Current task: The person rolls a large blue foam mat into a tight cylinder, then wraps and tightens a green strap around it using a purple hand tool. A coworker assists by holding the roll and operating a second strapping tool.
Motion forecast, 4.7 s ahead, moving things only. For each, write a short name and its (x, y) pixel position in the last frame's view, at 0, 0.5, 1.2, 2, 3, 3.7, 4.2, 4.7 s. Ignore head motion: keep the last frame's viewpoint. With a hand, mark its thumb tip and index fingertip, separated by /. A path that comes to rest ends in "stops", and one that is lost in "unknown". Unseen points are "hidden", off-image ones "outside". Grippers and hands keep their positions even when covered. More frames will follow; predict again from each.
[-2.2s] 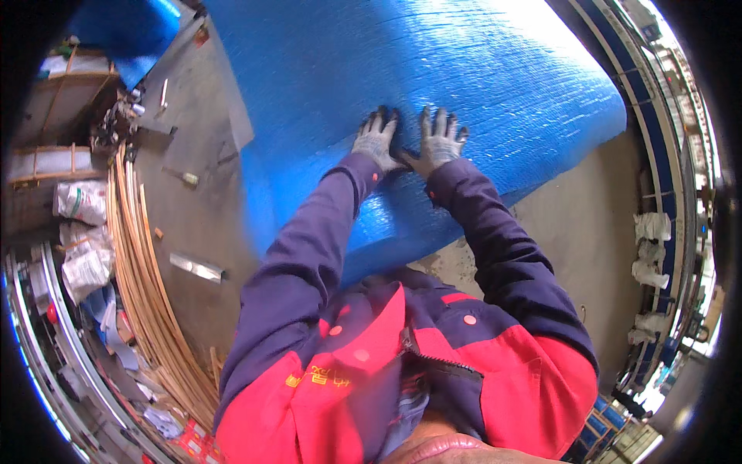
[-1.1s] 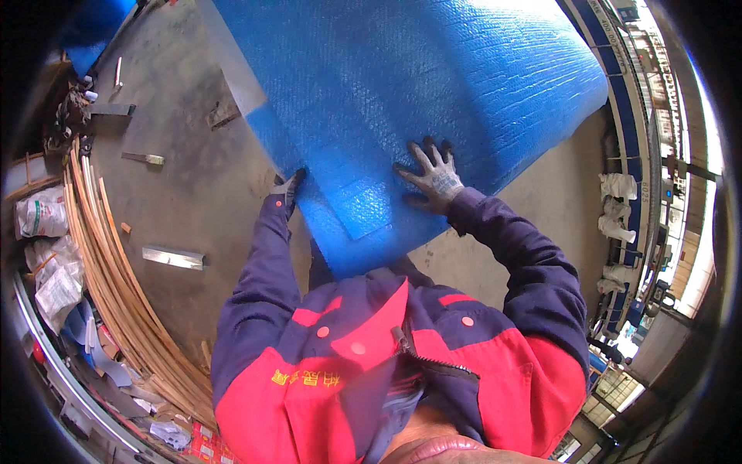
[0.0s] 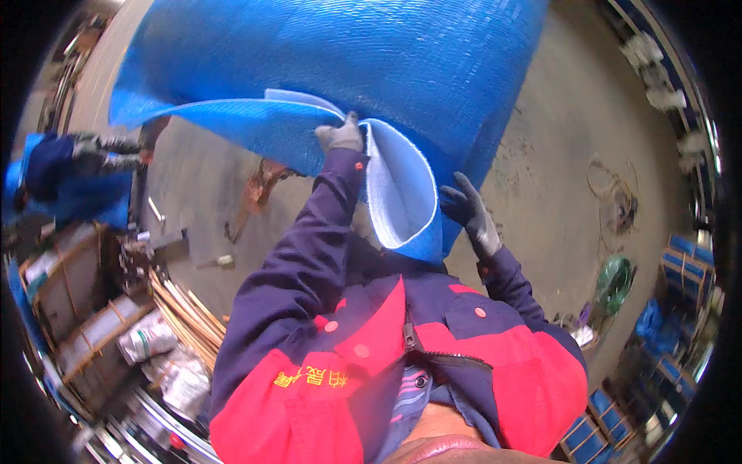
large blue foam sheet: (342, 87) (329, 73) (329, 54) (294, 46) (293, 63) (299, 54) (309, 52) (318, 52)
left hand: (350, 115)/(330, 129) (368, 131)/(353, 117) (374, 152)/(380, 113) (368, 112)/(363, 103) (243, 96)/(231, 90) (360, 128)/(366, 85) (376, 125)/(385, 86) (393, 137)/(412, 98)
right hand: (472, 225)/(456, 176) (517, 235)/(514, 230) (482, 187)/(490, 188) (393, 132)/(406, 97) (398, 130)/(407, 96) (399, 132)/(404, 100) (413, 148)/(440, 106) (415, 144)/(438, 102)

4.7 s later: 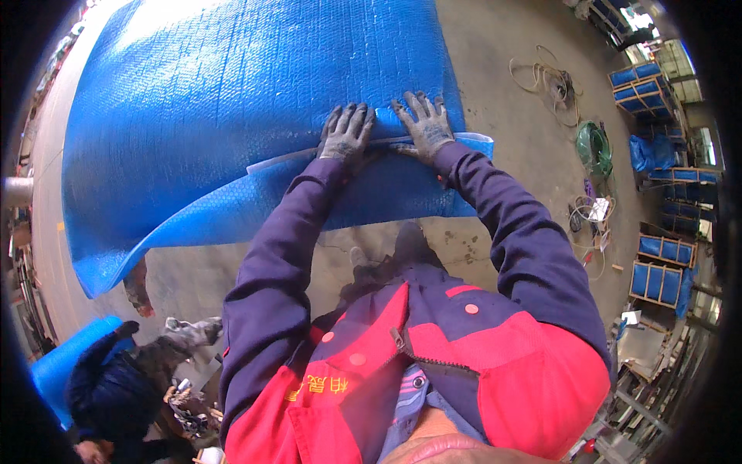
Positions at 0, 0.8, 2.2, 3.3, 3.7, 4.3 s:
large blue foam sheet: (261, 116) (308, 55) (348, 30) (250, 77) (269, 72) (310, 65)
left hand: (374, 153)/(371, 109) (375, 155)/(371, 112) (365, 154)/(366, 112) (333, 155)/(323, 115) (328, 150)/(315, 113) (313, 138)/(309, 104)
right hand: (396, 147)/(394, 101) (379, 153)/(380, 110) (400, 169)/(416, 117) (391, 161)/(407, 115) (394, 158)/(410, 117) (446, 298)/(441, 306)

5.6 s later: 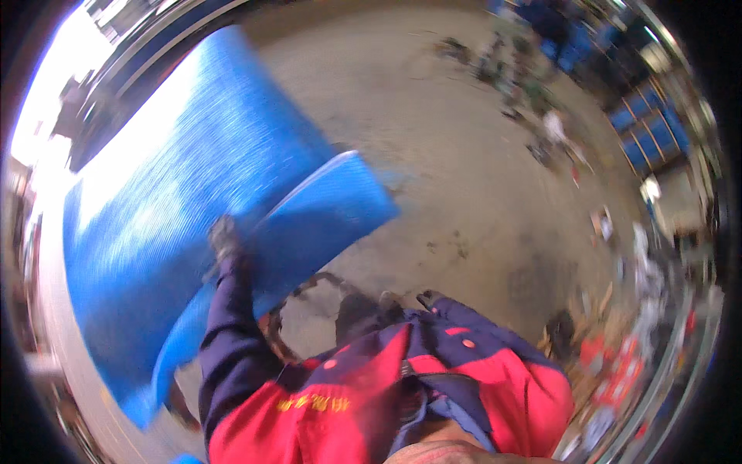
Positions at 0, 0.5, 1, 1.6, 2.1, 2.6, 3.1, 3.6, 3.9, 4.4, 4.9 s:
large blue foam sheet: (197, 209) (217, 181) (224, 176) (219, 181) (221, 183) (206, 188) (204, 183) (203, 189) (201, 214) (194, 230) (188, 231)
left hand: (249, 235)/(231, 217) (243, 233)/(224, 212) (239, 230)/(223, 211) (237, 232)/(224, 212) (241, 233)/(223, 212) (241, 235)/(224, 212) (243, 236)/(222, 217) (246, 237)/(225, 217) (251, 237)/(230, 215) (261, 234)/(236, 212) (261, 244)/(239, 213)
right hand: (415, 297)/(420, 297) (413, 295)/(418, 296) (416, 297)/(421, 296) (414, 293)/(419, 294) (411, 289)/(418, 291) (470, 209)/(473, 189) (667, 232)/(679, 231) (666, 142)/(688, 144) (340, 190)/(340, 144) (281, 245)/(264, 217) (275, 230)/(275, 218)

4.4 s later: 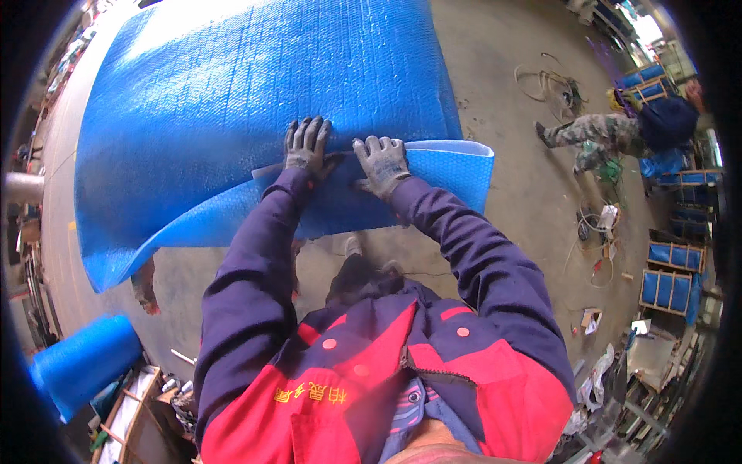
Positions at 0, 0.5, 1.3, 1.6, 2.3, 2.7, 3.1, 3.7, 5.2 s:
large blue foam sheet: (267, 116) (258, 113) (255, 114) (253, 108) (240, 108) (240, 98) (225, 105) (232, 100) (229, 99)
left hand: (339, 158)/(326, 121) (335, 169)/(330, 126) (325, 166)/(314, 154) (326, 171)/(314, 119) (329, 169)/(318, 121) (329, 159)/(327, 125) (342, 169)/(328, 124) stops
right hand: (355, 182)/(355, 145) (358, 164)/(364, 152) (355, 173)/(350, 123) (357, 169)/(351, 123) (359, 167)/(352, 122) (362, 168)/(354, 122) (362, 167)/(358, 118) (396, 154)/(407, 112) (397, 153)/(409, 113)

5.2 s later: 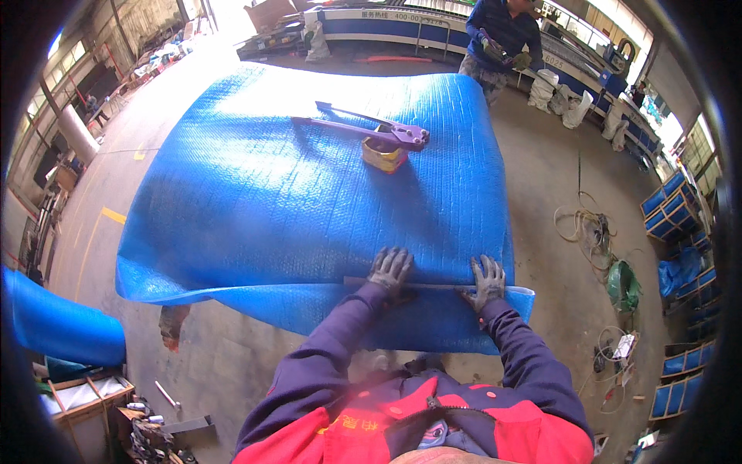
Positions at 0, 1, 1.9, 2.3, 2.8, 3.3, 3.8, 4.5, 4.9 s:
large blue foam sheet: (330, 203) (349, 200) (330, 200) (323, 209) (316, 219) (329, 206) (368, 208) (395, 203) (404, 205)
right hand: (459, 292)/(475, 259) (456, 292)/(472, 259) (457, 289)/(474, 258) (460, 291)/(475, 259) (463, 287)/(478, 257) (459, 289)/(474, 259) (454, 290)/(470, 260) (535, 265)/(555, 244) (577, 224)/(606, 208)

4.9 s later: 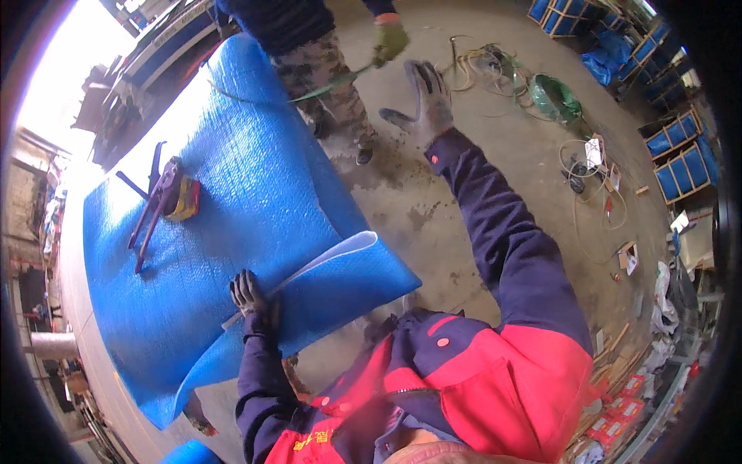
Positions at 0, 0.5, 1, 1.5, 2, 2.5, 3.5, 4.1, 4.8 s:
large blue foam sheet: (226, 226) (229, 250) (241, 273) (215, 271) (209, 282) (205, 259) (204, 238) (199, 237) (192, 246)
green plastic strap: (342, 80) (402, 200) (431, 288) (355, 331) (315, 251) (304, 227) (286, 200) (293, 185) (301, 201)
left hand: (268, 285)/(246, 272) (278, 293)/(249, 273) (281, 294)/(249, 272) (290, 287)/(257, 262) (293, 282)/(260, 259) (289, 286)/(259, 268) (289, 292)/(258, 273) stops
right hand: (382, 113)/(408, 64) (416, 229)/(416, 211) (359, 338)/(362, 330) (365, 337)/(370, 327) (298, 199)/(294, 187) (289, 190)/(288, 176) (297, 182)/(295, 163) (288, 157)/(290, 145) (285, 156)/(284, 147)

